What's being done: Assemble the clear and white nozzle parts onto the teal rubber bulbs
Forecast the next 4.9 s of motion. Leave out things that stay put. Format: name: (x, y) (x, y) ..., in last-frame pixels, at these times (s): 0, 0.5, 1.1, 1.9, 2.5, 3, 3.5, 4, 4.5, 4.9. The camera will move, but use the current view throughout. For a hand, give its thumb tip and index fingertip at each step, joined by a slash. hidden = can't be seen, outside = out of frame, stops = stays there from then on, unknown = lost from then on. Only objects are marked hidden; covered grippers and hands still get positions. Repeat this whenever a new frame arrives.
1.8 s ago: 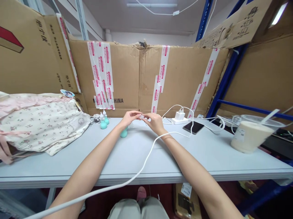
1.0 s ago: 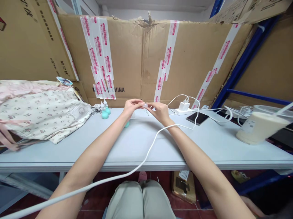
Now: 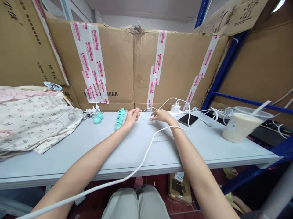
teal rubber bulb: (118, 127) (118, 127) (118, 127) (118, 127) (119, 128) (119, 128) (140, 130) (143, 127) (134, 119) (135, 118)
white nozzle tip: hidden (147, 110) (143, 107) (142, 111) (141, 107) (141, 109) (143, 109) (146, 108) (144, 115) (144, 113)
left hand: (141, 108)/(141, 112) (145, 113)/(143, 118) (140, 111)/(138, 112) (142, 113)/(141, 115) (140, 114)/(138, 105) (121, 129)/(120, 123) (142, 129)/(138, 124) (148, 120)/(148, 124) (143, 119)/(141, 118) (143, 119)/(141, 116)
right hand: (151, 120)/(152, 117) (147, 112)/(146, 109) (143, 107)/(143, 106) (142, 112)/(145, 111) (141, 107)/(141, 104) (141, 108)/(141, 110) (143, 109)/(142, 110) (147, 108)/(146, 107) (142, 116)/(142, 114) (143, 112)/(143, 112)

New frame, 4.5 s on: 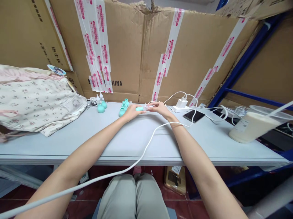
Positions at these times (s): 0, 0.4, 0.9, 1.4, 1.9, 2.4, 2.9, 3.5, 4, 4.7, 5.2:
teal rubber bulb: (139, 109) (139, 109) (136, 111) (136, 108) (137, 103) (140, 102) (138, 110) (144, 113) (145, 106) (143, 107) (119, 106)
clear nozzle base: (145, 108) (145, 106) (144, 111) (143, 106) (141, 97) (141, 97) (134, 104) (139, 106) (140, 102) (139, 100) (115, 98)
white nozzle tip: (149, 106) (149, 105) (147, 110) (145, 105) (143, 92) (142, 93) (131, 100) (136, 102) (137, 99) (137, 97) (112, 94)
left hand: (148, 111)/(145, 110) (148, 111)/(146, 108) (147, 113)/(144, 113) (146, 110)/(144, 110) (140, 98)/(141, 98) (133, 95)/(138, 98) (120, 83)/(137, 93) (132, 91)/(138, 99) (138, 98)/(137, 97) (140, 97)/(143, 99) (116, 95)/(115, 98)
right hand: (147, 108)/(147, 106) (148, 104)/(148, 104) (145, 111)/(146, 113) (143, 109)/(143, 110) (148, 97)/(147, 93) (138, 104)/(137, 102) (136, 114)/(133, 116) (143, 115)/(140, 116) (138, 107)/(139, 108) (138, 105)/(141, 110) (142, 101)/(134, 103)

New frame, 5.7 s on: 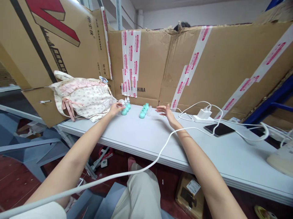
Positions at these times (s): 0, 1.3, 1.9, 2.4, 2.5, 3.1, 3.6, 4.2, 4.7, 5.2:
white nozzle tip: hidden (168, 114) (157, 103) (150, 99) (148, 99) (150, 101) (163, 116) (163, 118) (165, 115) (165, 116)
left hand: (125, 106)/(123, 105) (147, 103)/(145, 99) (159, 104)/(158, 104) (151, 100)/(150, 99) (150, 100)/(148, 99) (151, 103)/(150, 101) (163, 119)/(162, 116) (164, 120)/(163, 117) (163, 116)/(165, 114) (162, 116)/(165, 116)
right hand: (168, 103)/(157, 108) (167, 116)/(166, 114) (160, 104)/(159, 105) (161, 109)/(161, 109) (161, 110)/(162, 108) (160, 106)/(160, 106) (165, 114)/(165, 115) (164, 116)/(165, 118) (165, 114)/(163, 113) (165, 116)/(163, 114)

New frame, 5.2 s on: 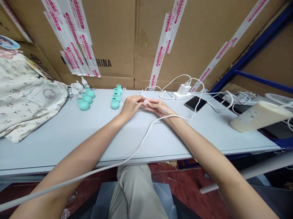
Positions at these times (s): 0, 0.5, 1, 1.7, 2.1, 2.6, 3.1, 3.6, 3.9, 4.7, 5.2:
white nozzle tip: (146, 102) (146, 104) (156, 96) (158, 92) (159, 104) (159, 104) hidden hidden hidden hidden hidden
clear nozzle base: hidden hidden hidden hidden (123, 95) (126, 91) (141, 96) (142, 102) (142, 102) (143, 98) (146, 97)
left hand: (143, 102)/(146, 101) (143, 103)/(145, 104) (143, 97)/(140, 87) (122, 100)/(125, 97) (124, 99)/(124, 95) (128, 91)/(125, 85) (146, 102)/(144, 96) (145, 107)/(143, 97) (144, 108)/(144, 96) (145, 99)/(145, 89) (145, 96)/(146, 96)
right hand: (146, 103)/(143, 100) (147, 103)/(144, 99) (153, 98)/(155, 94) (154, 93)/(154, 93) (132, 97)/(132, 96) (133, 96)/(133, 96) (144, 93)/(145, 91) (144, 103)/(143, 102) (144, 104)/(143, 103) (144, 102)/(141, 99) (146, 99)/(144, 94)

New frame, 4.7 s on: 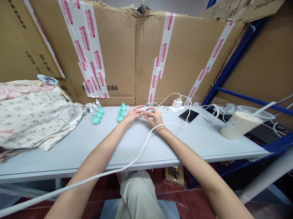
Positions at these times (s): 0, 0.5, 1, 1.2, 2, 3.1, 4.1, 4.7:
white nozzle tip: hidden hidden hidden hidden (157, 113) (148, 113) (147, 112) (151, 111)
left hand: (144, 114)/(145, 106) (144, 112)/(145, 112) (145, 112)/(147, 109) (146, 113)/(147, 110) (142, 109)/(141, 109) (146, 114)/(146, 115) (149, 116)/(147, 109) (124, 117)/(119, 114)
right hand: (144, 116)/(142, 114) (145, 114)/(144, 110) (145, 114)/(144, 110) (145, 114)/(144, 111) (154, 114)/(154, 111) (148, 114)/(149, 113) (148, 113)/(147, 110) (151, 111)/(149, 111)

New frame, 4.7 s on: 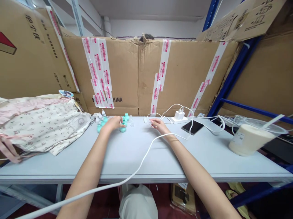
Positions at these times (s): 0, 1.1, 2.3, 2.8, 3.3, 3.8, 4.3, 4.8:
teal rubber bulb: (123, 128) (146, 129) (146, 123) (147, 127) (144, 134) (145, 130) (142, 129) (116, 115)
white nozzle tip: (151, 121) (155, 123) (148, 117) (146, 115) (134, 128) (135, 123) (134, 122) (119, 106)
clear nozzle base: (147, 121) (152, 125) (147, 119) (146, 119) (138, 130) (139, 126) (137, 125) (118, 110)
left hand: (126, 126)/(122, 124) (151, 129)/(151, 127) (150, 124)/(146, 118) (140, 115)/(148, 115) (127, 108)/(139, 113) (129, 109)/(141, 114) (107, 105)/(124, 104) (67, 114)/(82, 114)
right hand: (151, 121)/(150, 121) (152, 126)/(151, 124) (150, 120)/(157, 110) (146, 127)/(145, 126) (141, 134)/(141, 134) (142, 132)/(142, 131) (139, 128)/(138, 127) (116, 112)/(118, 110)

